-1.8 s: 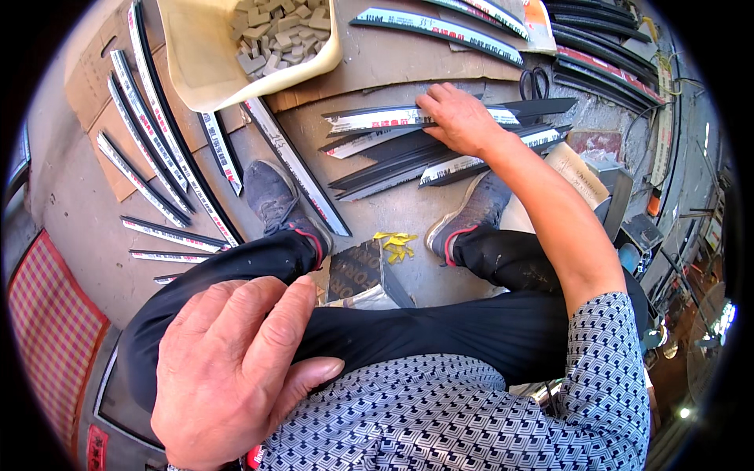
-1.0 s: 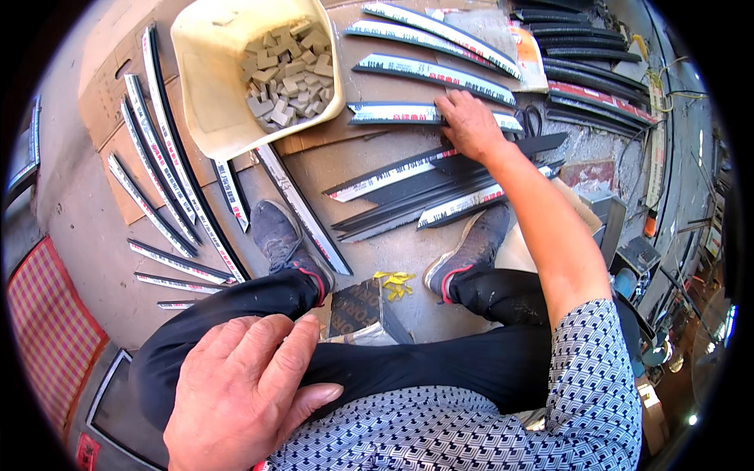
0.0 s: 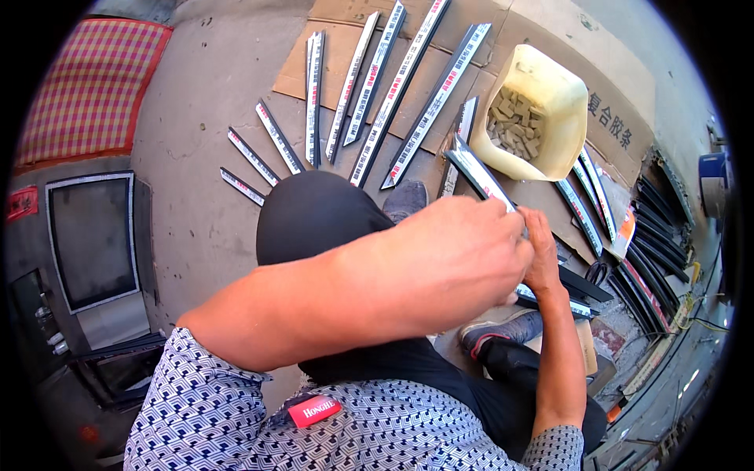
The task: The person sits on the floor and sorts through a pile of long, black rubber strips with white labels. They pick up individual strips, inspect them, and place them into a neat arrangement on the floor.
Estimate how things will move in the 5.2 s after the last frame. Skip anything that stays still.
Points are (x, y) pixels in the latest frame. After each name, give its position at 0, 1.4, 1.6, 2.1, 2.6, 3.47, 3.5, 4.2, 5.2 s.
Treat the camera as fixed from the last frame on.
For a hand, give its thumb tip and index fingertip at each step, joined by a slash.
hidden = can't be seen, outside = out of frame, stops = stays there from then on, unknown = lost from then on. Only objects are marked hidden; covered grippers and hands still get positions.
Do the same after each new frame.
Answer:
black rubber strip with white label, medium length: (495, 194) (572, 246) (568, 234) (566, 223) (572, 225) stops
short black rubber strip with white and red label: (587, 282) (587, 282) (587, 282) (587, 282) (570, 279) (569, 286) (568, 286) (569, 281) (567, 280)
left hand: (493, 297)/(497, 260) (478, 302)/(500, 253) (489, 306)/(506, 254) (477, 306)/(497, 254) (475, 305)/(498, 250) (487, 312)/(501, 248) (487, 312)/(501, 248) (491, 313)/(499, 245) (479, 302)/(500, 248)
right hand: (508, 237)/(519, 209) (556, 253)/(567, 238) (552, 241)/(563, 228) (555, 226)/(558, 214) (589, 269)/(596, 269) (579, 304)/(582, 293) (579, 305)/(582, 292) (580, 301)/(580, 292) (577, 311)/(582, 300)

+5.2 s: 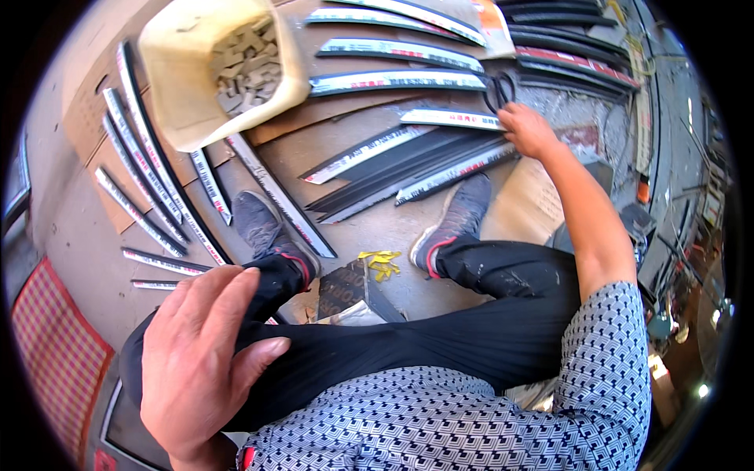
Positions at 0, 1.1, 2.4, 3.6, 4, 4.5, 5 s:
short black rubber strip with white and red label: (465, 120) (465, 124) (455, 155) hidden hidden hidden (453, 178)
long black rubber strip with white label marked 786: hidden hidden (405, 176) (337, 219) (322, 235) (288, 180) (284, 161)
short black rubber strip with white label marked 305: (459, 171) (459, 171) (459, 171) (459, 171) (459, 171) (459, 171) (446, 181)
left hand: (281, 345)/(246, 278) (280, 363)/(236, 290) (282, 362)/(234, 293) (242, 326)/(218, 255) (244, 321)/(215, 277) (217, 304)/(177, 271) (210, 295)/(168, 263)
right hand: (509, 136)/(504, 123) (512, 133)/(500, 109) (494, 151)/(478, 134) (381, 220)/(352, 191) (370, 215)/(336, 186) (443, 101)/(451, 60) (476, 170)/(470, 160)

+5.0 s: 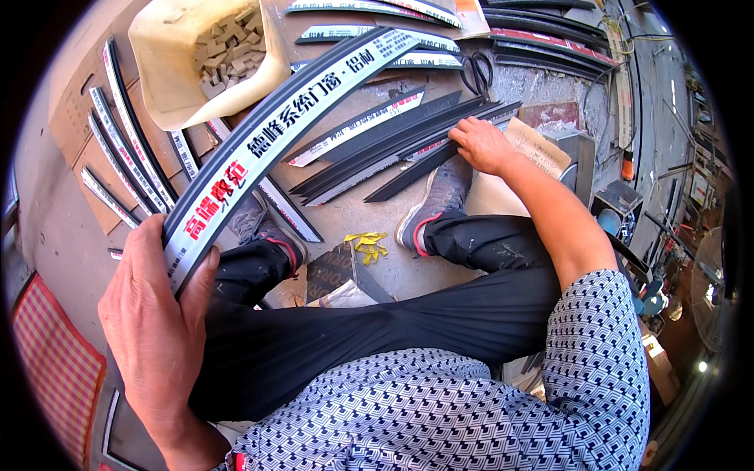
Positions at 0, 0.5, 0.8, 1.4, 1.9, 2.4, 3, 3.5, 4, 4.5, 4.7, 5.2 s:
long black rubber strip with white label marked 786: (277, 127) (266, 126) (261, 127) (262, 127) (264, 128) (270, 132) (221, 98) (229, 102) (233, 109) stops
short black rubber strip with white label marked 305: (434, 161) (442, 168) (439, 163) (432, 155) (429, 152) (428, 150) (418, 144) (414, 139) (411, 136) (408, 133) (407, 129) (403, 123)
left hand: (200, 261)/(159, 227) (199, 255)/(157, 222) (197, 255)/(156, 225) (201, 252)/(157, 223) (201, 255)/(155, 222) (199, 256)/(157, 223) (181, 238)/(138, 214) (185, 238)/(138, 213) (188, 240)/(143, 212) (187, 243)/(146, 216) (188, 244)/(143, 215) (186, 241)/(140, 212)
right hand: (463, 151)/(457, 141) (473, 159)/(462, 154) (473, 155)/(461, 148) (469, 151)/(457, 142) (465, 149)/(454, 140) (463, 147)/(453, 140) (458, 141)/(450, 134) (453, 138)/(444, 130) unknown

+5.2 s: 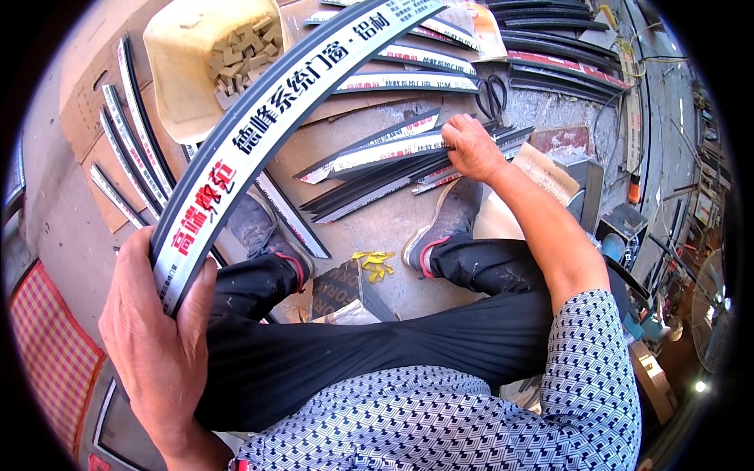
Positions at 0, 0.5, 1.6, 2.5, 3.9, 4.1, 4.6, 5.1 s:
long black rubber strip with white label marked 786: (256, 128) (241, 125) (238, 130) (278, 141) (292, 359) (280, 363) (301, 356) (405, 284)
short black rubber strip with white label marked 305: (416, 145) (411, 140) (404, 138) (413, 123) (388, 141) (378, 142) (382, 154) (386, 168)
left hand: (200, 261)/(154, 230) (196, 262)/(149, 233) (194, 261)/(148, 234) (217, 275)/(174, 239) (288, 343)/(266, 305) (290, 349)/(263, 318) (275, 352)/(236, 344) (310, 323)/(284, 309)
right hand: (458, 148)/(451, 140) (456, 142)/(449, 136) (439, 140)/(422, 118) (439, 132)/(426, 110) (465, 157)/(457, 135) (464, 162)/(459, 141) (436, 190)/(434, 170) (419, 183)/(427, 176)

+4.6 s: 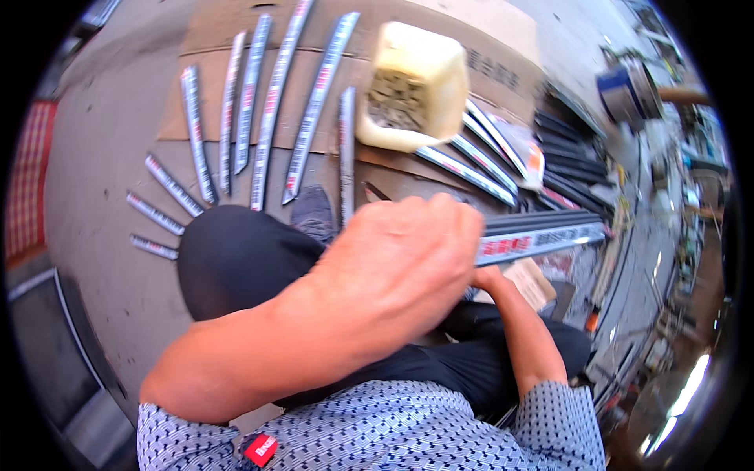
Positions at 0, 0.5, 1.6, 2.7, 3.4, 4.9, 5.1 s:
long black rubber strip with white label marked 786: (524, 240) (494, 273) (488, 265) (499, 276) (495, 267) stops
short black rubber strip with white label marked 305: (423, 223) (428, 232) (438, 216) (469, 202) (464, 202) (455, 211) (465, 206)
black rubber strip with white label and pointed ends: (430, 214) (430, 214) (430, 214) (468, 203) (468, 202) (475, 216) (487, 213)
left hand: (444, 273)/(446, 247) (416, 289)/(424, 262) (415, 286)/(425, 249) (417, 299)/(438, 253) (426, 291)/(436, 245) (414, 297)/(431, 247) (417, 296)/(434, 246)
right hand: (453, 264)/(454, 250) (447, 252)/(453, 250) (457, 249)/(463, 241) (483, 237)/(490, 227) (481, 230)/(487, 218) (494, 240)/(491, 229) (504, 240)/(502, 226)

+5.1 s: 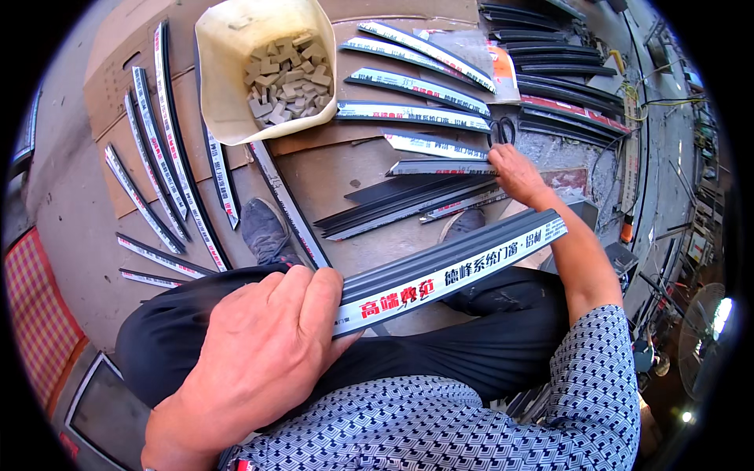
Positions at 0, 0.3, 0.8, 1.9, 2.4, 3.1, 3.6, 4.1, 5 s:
long black rubber strip with white label marked 786: (448, 274) (446, 272) (434, 255) (436, 270) (437, 292) (435, 284) stops
short black rubber strip with white label marked 305: (441, 146) (446, 104) (411, 78) (407, 192) (388, 196) (418, 158) (422, 167) (422, 186) (416, 183)
black rubber strip with white label and pointed ends: (445, 167) (450, 125) (419, 87) stops
black rubber strip with labelled underside: (406, 185) (406, 185) (406, 185) (406, 185) (406, 185) (406, 185) (417, 192) (405, 207) (417, 177)
left hand: (333, 339)/(328, 283) (333, 339)/(328, 282) (327, 331)/(318, 270) (328, 333)/(318, 281) (332, 346)/(326, 296) (328, 346)/(323, 290) (331, 341)/(322, 285) stops
right hand: (500, 174)/(493, 159) (505, 144)/(500, 126) (476, 109)/(473, 90) (446, 208)/(447, 198) (422, 221)/(427, 205) (460, 171)/(455, 152) (466, 176)/(465, 159) (474, 195)/(468, 182) (465, 185)/(458, 171)

